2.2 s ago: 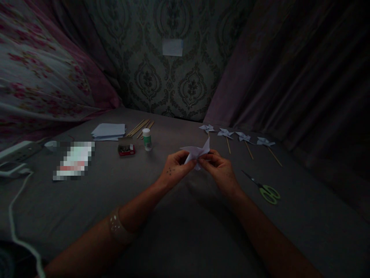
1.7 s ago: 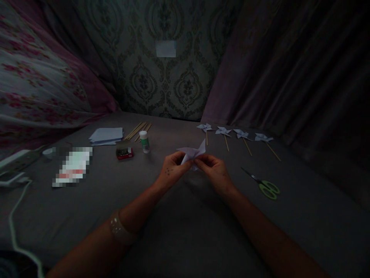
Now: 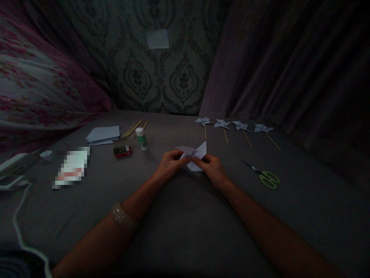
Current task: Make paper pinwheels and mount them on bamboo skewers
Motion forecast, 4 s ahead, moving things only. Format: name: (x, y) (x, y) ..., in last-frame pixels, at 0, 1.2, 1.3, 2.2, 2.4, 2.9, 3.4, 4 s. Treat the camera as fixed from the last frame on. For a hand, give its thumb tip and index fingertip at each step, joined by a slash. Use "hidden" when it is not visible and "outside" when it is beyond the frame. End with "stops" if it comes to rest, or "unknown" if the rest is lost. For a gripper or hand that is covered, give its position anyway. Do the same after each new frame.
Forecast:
white paper pinwheel: (192, 157) (192, 161) (192, 161) (192, 156) (191, 156) (191, 160) (191, 161) (204, 149)
left hand: (194, 158)/(192, 155) (194, 161)/(192, 160) (194, 161)/(192, 160) (192, 156)/(190, 155) (189, 157)/(189, 155) (192, 160)/(191, 157) (192, 161)/(191, 159) (182, 147)/(181, 146)
right hand: (191, 158)/(192, 158) (192, 161)/(192, 160) (192, 160)/(192, 161) (193, 157)/(196, 149) (194, 158)/(196, 155) (196, 159)/(195, 159) (197, 160)/(193, 160) (204, 149)/(206, 151)

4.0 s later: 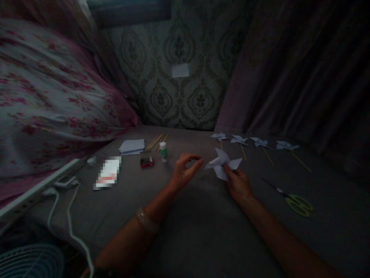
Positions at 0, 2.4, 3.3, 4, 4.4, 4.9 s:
white paper pinwheel: (223, 164) (222, 160) (236, 170) (255, 162) (256, 149) (247, 153)
bamboo skewer: hidden hidden (166, 116) (209, 166) (209, 170) (206, 169)
left hand: (202, 161)/(201, 160) (162, 144)/(161, 143) (171, 127)/(169, 127) (211, 177)/(210, 176) (211, 178)/(211, 178) (207, 176)/(208, 176)
right hand: (222, 164)/(224, 166) (222, 161)/(223, 163) (233, 168)/(228, 164) (247, 149)/(241, 155) (248, 134)/(241, 140) (239, 142)/(234, 147)

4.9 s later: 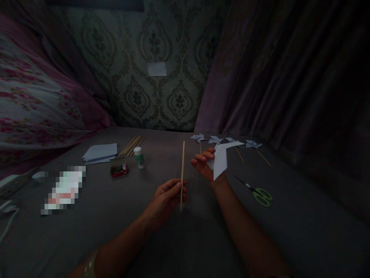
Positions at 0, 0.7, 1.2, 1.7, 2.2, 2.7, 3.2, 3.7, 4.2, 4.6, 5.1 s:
white paper pinwheel: (220, 157) (218, 157) (212, 155) (209, 156) (208, 156) (208, 156) (208, 156) (208, 156) (206, 154) (198, 147) (204, 151)
bamboo skewer: (183, 176) (180, 172) (190, 173) (192, 174) (192, 174) (193, 174) (192, 174) (192, 174) (191, 174) (188, 174) (192, 173)
left hand: (184, 184)/(185, 183) (180, 180)/(183, 181) (187, 185)/(190, 186) stops
right hand: (213, 147)/(209, 151) (211, 148)/(208, 152) (209, 145)/(205, 152) (205, 148)/(204, 154) (202, 147)/(202, 155) (204, 147)/(203, 154) (204, 147)/(202, 153) (204, 147)/(202, 153) (202, 149)/(200, 149) (197, 149)/(198, 147) (204, 150)/(201, 149)

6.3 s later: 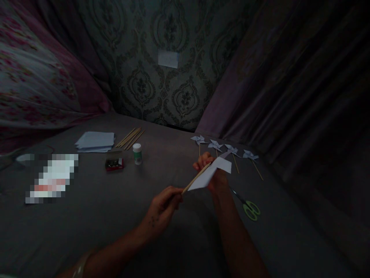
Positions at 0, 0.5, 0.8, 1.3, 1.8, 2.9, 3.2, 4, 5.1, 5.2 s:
white paper pinwheel: (211, 170) (214, 172) (210, 170) (203, 161) (209, 167) (187, 167) (186, 170) (184, 178) stops
bamboo skewer: (191, 184) (192, 185) (189, 184) (185, 184) (187, 183) (175, 194) (175, 198) (174, 206) stops
left hand: (181, 195)/(186, 199) (181, 195)/(188, 195) (180, 195)/(188, 195) (180, 194)/(184, 193) (179, 193)/(185, 191) (180, 194)/(178, 193) (179, 194)/(178, 197) (174, 182)/(172, 178) (176, 182)/(178, 178) (177, 182)/(178, 178)
right hand: (212, 167)/(208, 165) (212, 163)/(209, 163) (211, 167)/(209, 163) (201, 161)/(203, 157) (207, 163)/(206, 159) (186, 166)/(189, 168) (186, 169)/(188, 171) (192, 175)/(187, 171) (189, 179)/(184, 175) (190, 179)/(184, 175)

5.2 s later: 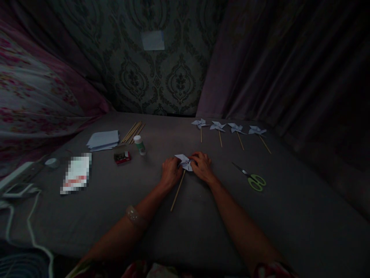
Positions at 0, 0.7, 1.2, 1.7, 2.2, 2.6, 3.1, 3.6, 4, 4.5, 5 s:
left hand: (180, 166)/(181, 162) (184, 171)/(183, 161) (184, 169)/(183, 161) (185, 170)/(183, 162) (185, 169)/(183, 161) (186, 170)/(185, 160) (186, 170)/(186, 160) (185, 170)/(186, 160) (186, 169)/(186, 161) (186, 167)/(184, 158) (184, 186)/(179, 189)
right hand: (192, 162)/(187, 159) (191, 167)/(193, 166) (190, 171)/(191, 170) (190, 168)/(192, 169) (195, 164)/(196, 160) (198, 166)/(196, 162) (197, 167)/(194, 163) (195, 167)/(191, 162) (193, 167)/(192, 160) (192, 164)/(193, 160) (204, 155)/(201, 157)

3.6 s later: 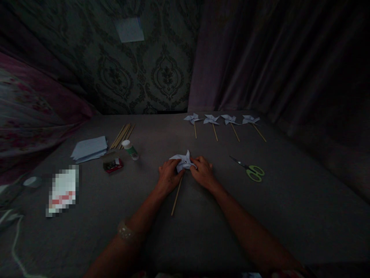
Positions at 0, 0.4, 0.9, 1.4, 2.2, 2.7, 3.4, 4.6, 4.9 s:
white paper pinwheel: (184, 161) (185, 161) (185, 161) (185, 162) (171, 126) (166, 124) (182, 128) (175, 124) (178, 125)
bamboo skewer: (179, 188) (179, 188) (179, 188) (179, 188) (171, 153) (167, 151) (165, 145) (166, 148) (169, 150)
left hand: (182, 171)/(182, 160) (183, 169)/(182, 160) (183, 167)/(180, 158) (182, 188)/(178, 191) (173, 156)/(172, 157) (167, 155)/(166, 156) (158, 155)/(160, 152) (165, 157)/(167, 155) (168, 158)/(170, 156)
right hand: (192, 166)/(187, 161) (190, 166)/(188, 159) (189, 163)/(189, 159) (200, 153)/(197, 155) (185, 160)/(183, 157) (163, 164)/(163, 165) (189, 133)/(186, 132) (197, 140)/(183, 140) (208, 129)/(198, 115)

